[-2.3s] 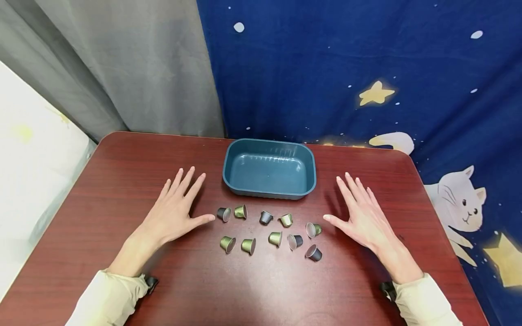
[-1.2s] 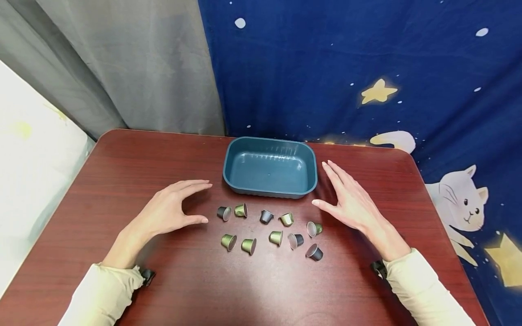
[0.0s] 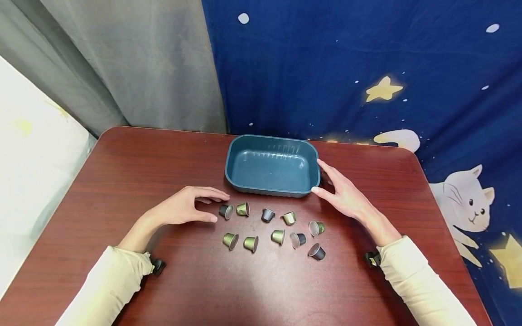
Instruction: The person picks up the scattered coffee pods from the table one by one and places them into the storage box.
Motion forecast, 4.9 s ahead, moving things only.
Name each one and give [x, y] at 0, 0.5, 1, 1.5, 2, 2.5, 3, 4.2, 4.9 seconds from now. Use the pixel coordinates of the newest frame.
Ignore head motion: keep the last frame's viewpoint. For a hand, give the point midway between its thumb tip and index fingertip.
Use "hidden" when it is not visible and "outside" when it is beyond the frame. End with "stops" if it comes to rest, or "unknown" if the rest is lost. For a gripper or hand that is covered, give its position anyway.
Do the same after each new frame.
black coffee pod: [226, 212] [226, 212] [225, 211] [225, 211] [224, 212] [224, 210] [223, 205] [222, 201] [223, 195]
left hand: [217, 210] [221, 213] [223, 213] [223, 213] [224, 213] [224, 211] [221, 208] [218, 203] [219, 196]

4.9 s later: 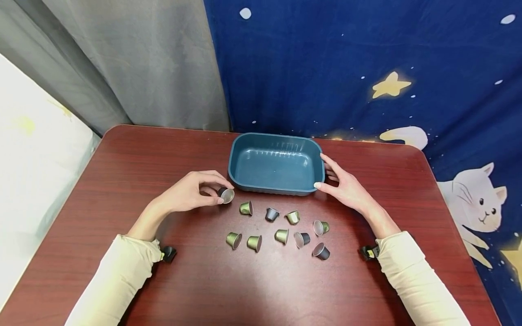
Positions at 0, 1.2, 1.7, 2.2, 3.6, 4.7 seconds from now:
black coffee pod: [226, 195] [233, 176] [236, 169] [238, 167] [249, 157] [245, 150]
left hand: [222, 196] [228, 176] [234, 172] [238, 169] [248, 159] [245, 151]

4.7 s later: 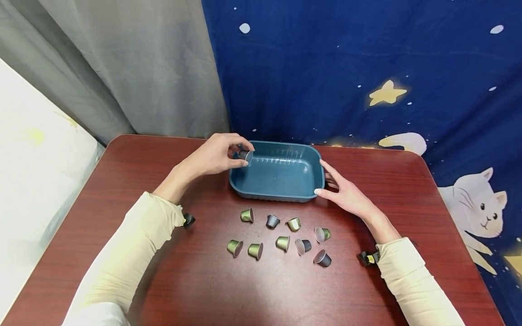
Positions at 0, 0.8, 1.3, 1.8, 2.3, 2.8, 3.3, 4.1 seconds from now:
black coffee pod: [245, 157] [250, 154] [252, 153] [253, 154] [254, 157] [253, 157] [253, 159] [256, 165]

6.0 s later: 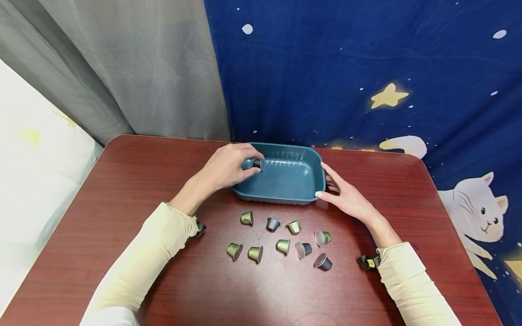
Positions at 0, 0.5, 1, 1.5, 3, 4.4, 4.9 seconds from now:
left hand: [257, 166] [256, 173] [250, 178] [246, 186] [242, 213] [236, 244] [237, 250]

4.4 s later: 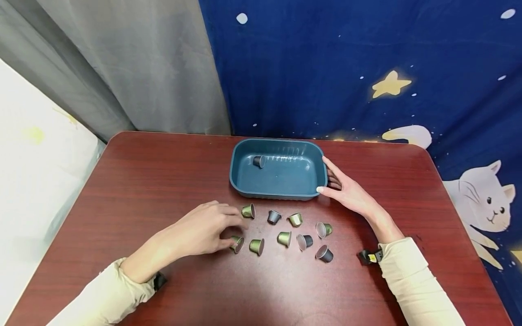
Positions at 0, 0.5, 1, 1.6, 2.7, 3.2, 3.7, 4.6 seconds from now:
green coffee pod: [237, 244] [237, 244] [237, 244] [236, 243] [236, 224] [237, 214] [241, 196] [247, 170]
left hand: [236, 238] [237, 244] [238, 249] [237, 250] [236, 229] [237, 219] [241, 201] [248, 175]

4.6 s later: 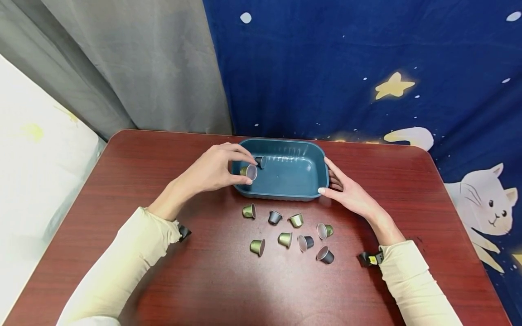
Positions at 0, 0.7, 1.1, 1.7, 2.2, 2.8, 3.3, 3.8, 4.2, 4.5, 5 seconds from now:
green coffee pod: [249, 171] [251, 160] [253, 161] [256, 163] [256, 166] [255, 169] [256, 172] [257, 176] stops
left hand: [249, 176] [251, 163] [252, 163] [255, 165] [255, 167] stops

